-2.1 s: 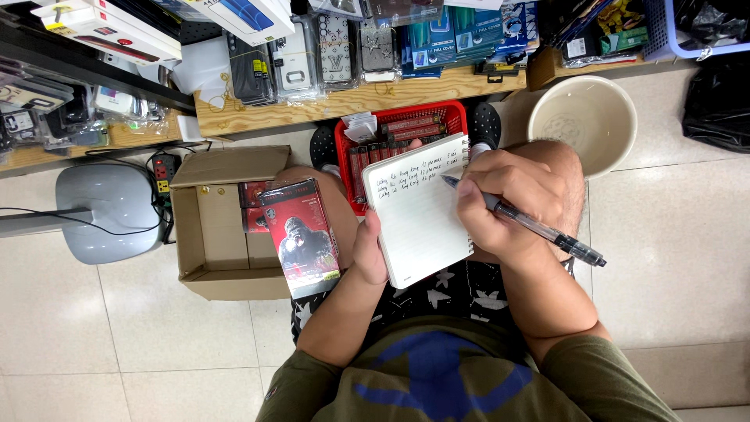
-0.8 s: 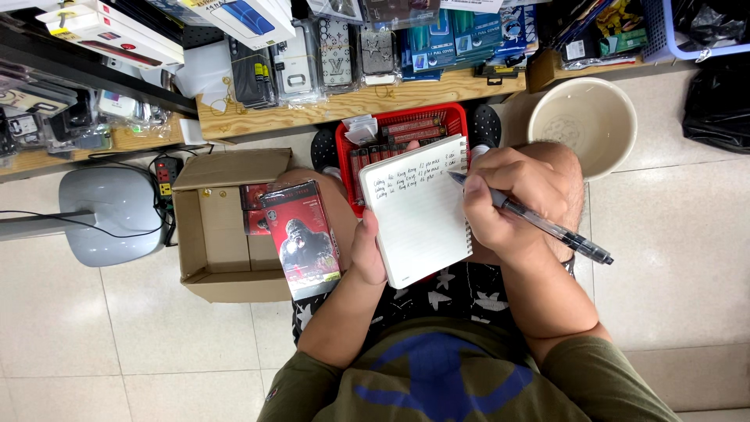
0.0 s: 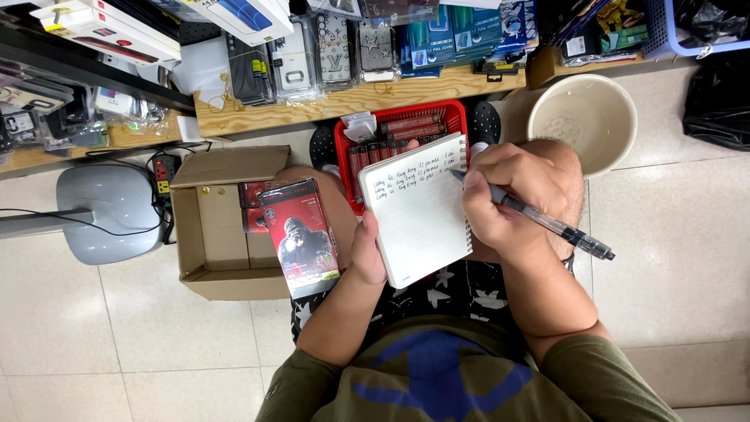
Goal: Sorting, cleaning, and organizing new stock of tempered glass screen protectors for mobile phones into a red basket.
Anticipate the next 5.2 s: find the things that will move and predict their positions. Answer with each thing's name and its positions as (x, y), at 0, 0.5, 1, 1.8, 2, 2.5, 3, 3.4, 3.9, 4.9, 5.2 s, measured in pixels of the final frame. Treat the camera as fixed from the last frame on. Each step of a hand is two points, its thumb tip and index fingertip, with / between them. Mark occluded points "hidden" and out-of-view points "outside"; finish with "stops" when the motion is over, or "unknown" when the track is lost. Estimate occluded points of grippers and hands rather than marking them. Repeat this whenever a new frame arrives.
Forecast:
small spiral notebook: (417, 211) (418, 210) (417, 210) (417, 209) (419, 209) (405, 176) (342, 141) (431, 76) (456, 65) (455, 43) (489, 38)
black and clear pen: (532, 213) (531, 211) (535, 208) (536, 208) (540, 203) (477, 170) (444, 157) (463, 106) (478, 83) (452, 38) hidden
red gorilla screen protector pack labeled 16 PRO: (300, 238) (300, 238) (300, 238) (300, 238) (300, 238) (300, 238) (300, 238) (299, 235) (299, 228) (271, 247) (251, 266)
left hand: (372, 206)/(414, 152) (371, 204)/(410, 151) (369, 206)/(408, 152) (371, 205)/(410, 148) (371, 206)/(406, 150) (358, 177)/(389, 133) (299, 174)/(311, 131) (317, 245)/(264, 222) (302, 250)/(278, 215) (255, 260)/(264, 230) (231, 282)/(239, 269)
right hand: (469, 163)/(483, 192) (464, 163)/(476, 189) (473, 164)/(485, 188) (470, 161)/(483, 185) (473, 158)/(487, 184) (442, 136)/(454, 159) (390, 172)/(376, 166) (437, 95)/(443, 97) (454, 80)/(463, 86) (455, 57)/(469, 31) (459, 64)/(460, 55)

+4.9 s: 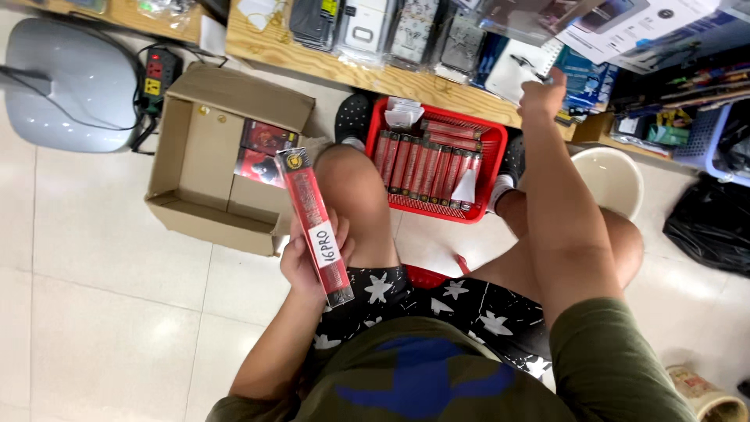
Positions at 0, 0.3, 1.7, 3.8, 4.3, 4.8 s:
red gorilla screen protector pack labeled 16 PRO: (315, 227) (260, 227) (261, 192) (257, 187) stops
small white paper slip: (464, 188) (464, 188) (464, 188) (464, 188) (470, 174) (490, 138)
left hand: (299, 238)/(315, 206) (239, 238)/(246, 223) (267, 196)/(243, 202) (390, 204)/(381, 176) stops
right hand: (528, 90)/(551, 70) (542, 104)/(544, 94) (463, 185)/(475, 167) unknown

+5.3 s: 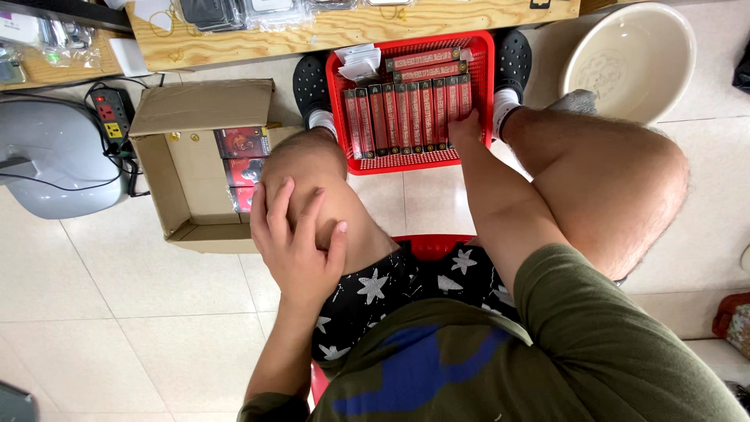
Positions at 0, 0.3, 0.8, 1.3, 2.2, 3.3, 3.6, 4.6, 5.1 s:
red gorilla screen protector pack labeled 16-15-14 PR: (465, 101) (460, 102) (453, 119) hidden hidden (431, 106) (458, 122) hidden (372, 213)
gray cleaning cloth: (574, 103) (574, 103) (574, 103) hidden hidden (568, 109) (605, 120) outside (496, 3)
left hand: (343, 221)/(325, 193) (343, 217)/(325, 190) (334, 217)/(314, 191) (334, 192)/(305, 71) (343, 131)/(387, 4) (361, 107)/(386, 50) (370, 112)/(407, 54) (281, 135)/(331, 28) (349, 107)/(370, 49)
right hand: (450, 125)/(470, 113) (448, 126)/(461, 120) (443, 96)/(459, 100) (453, 134)/(436, 94) (527, 53)/(528, 39) (530, 141)/(543, 120) (582, 146)/(596, 126) (541, 29)/outside outside

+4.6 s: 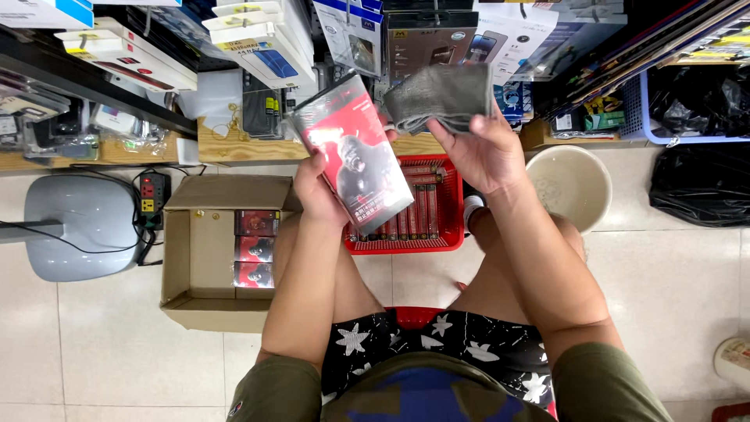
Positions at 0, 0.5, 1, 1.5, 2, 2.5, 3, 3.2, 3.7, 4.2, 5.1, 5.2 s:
red gorilla screen protector pack labeled 16-15-14 PR: (354, 152) (377, 160) (410, 197) (391, 161) (325, 138) (408, 196) (372, 151) (354, 153) (405, 178) (341, 149) (407, 197) (389, 179)
gray cleaning cloth: (439, 97) (449, 107) (418, 141) (395, 175) (374, 223) (421, 144) (373, 219) (365, 233) (468, 127) (396, 191) (452, 170) (424, 179)
left hand: (322, 155)/(357, 109) (359, 164)/(375, 133) (377, 148)/(421, 141) (348, 142)/(392, 127) (273, 125)/(332, 99) (390, 147)/(427, 143) (328, 144)/(379, 132) (310, 134)/(367, 118) (379, 149)/(389, 133) (292, 131)/(321, 110) (390, 144)/(406, 143) (363, 131)/(384, 127)
right hand: (474, 119)/(465, 73) (478, 103)/(469, 97) (412, 136)/(420, 118) (378, 205)/(368, 180) (373, 238)/(361, 213) (425, 147)/(424, 130) (371, 245)/(350, 229) (368, 251)/(349, 238) (478, 129)/(463, 132) (397, 200)/(390, 183) (446, 182)/(446, 158) (425, 191)/(421, 168)

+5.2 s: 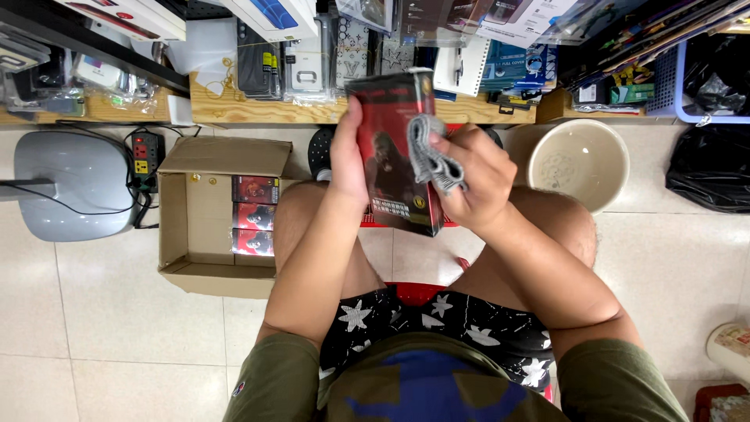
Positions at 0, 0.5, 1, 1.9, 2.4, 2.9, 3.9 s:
red gorilla screen protector pack labeled 16-15-14 PR: (396, 152) (327, 93) (416, 168) (396, 149) (380, 137) (342, 128) (359, 122)
gray cleaning cloth: (434, 154) (439, 148) (429, 114) (402, 129) (378, 166) (376, 218) (370, 192)
left hand: (369, 97)/(393, 93) (247, 94)/(320, 29) (368, 94)/(422, 86) (354, 100)/(361, 48) (342, 87)/(353, 53) (290, 75)/(324, 102) (310, 79)/(342, 83)
right hand: (435, 168)/(432, 141) (441, 135)/(445, 148) (424, 134)/(420, 109) (412, 134)/(404, 116) (383, 181)/(366, 157) (383, 225)/(377, 207) (379, 202)/(365, 183)

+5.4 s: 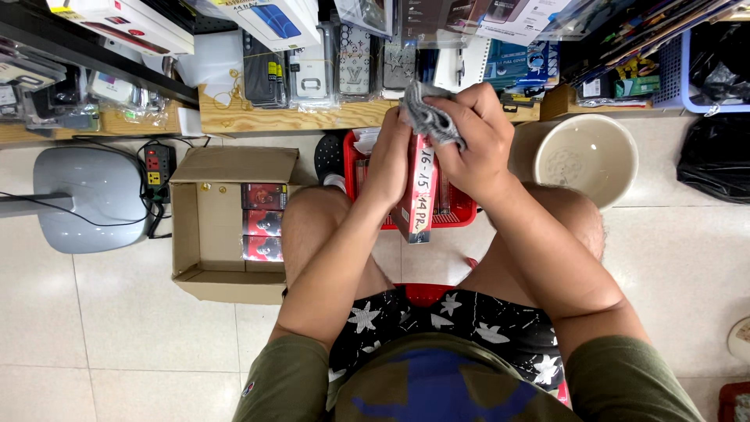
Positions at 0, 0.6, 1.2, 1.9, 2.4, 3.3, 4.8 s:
red gorilla screen protector pack labeled 16-15-14 PR: (420, 176) (423, 128) (435, 151) (389, 109) (440, 148) (399, 113) (328, 102)
gray cleaning cloth: (430, 115) (491, 114) (448, 126) (416, 155) (464, 106) (417, 139) (398, 178)
left hand: (406, 110)/(420, 106) (443, 159)/(415, 81) (455, 168)/(435, 100) (417, 120)/(373, 67) (455, 163)/(433, 94) (354, 111)/(393, 85) (279, 90)/(306, 74)
right hand: (432, 117)/(427, 101) (492, 116)/(485, 112) (450, 128)/(443, 109) (427, 162)/(410, 146) (462, 108)/(459, 90) (392, 169)/(383, 151) (399, 190)/(392, 172)

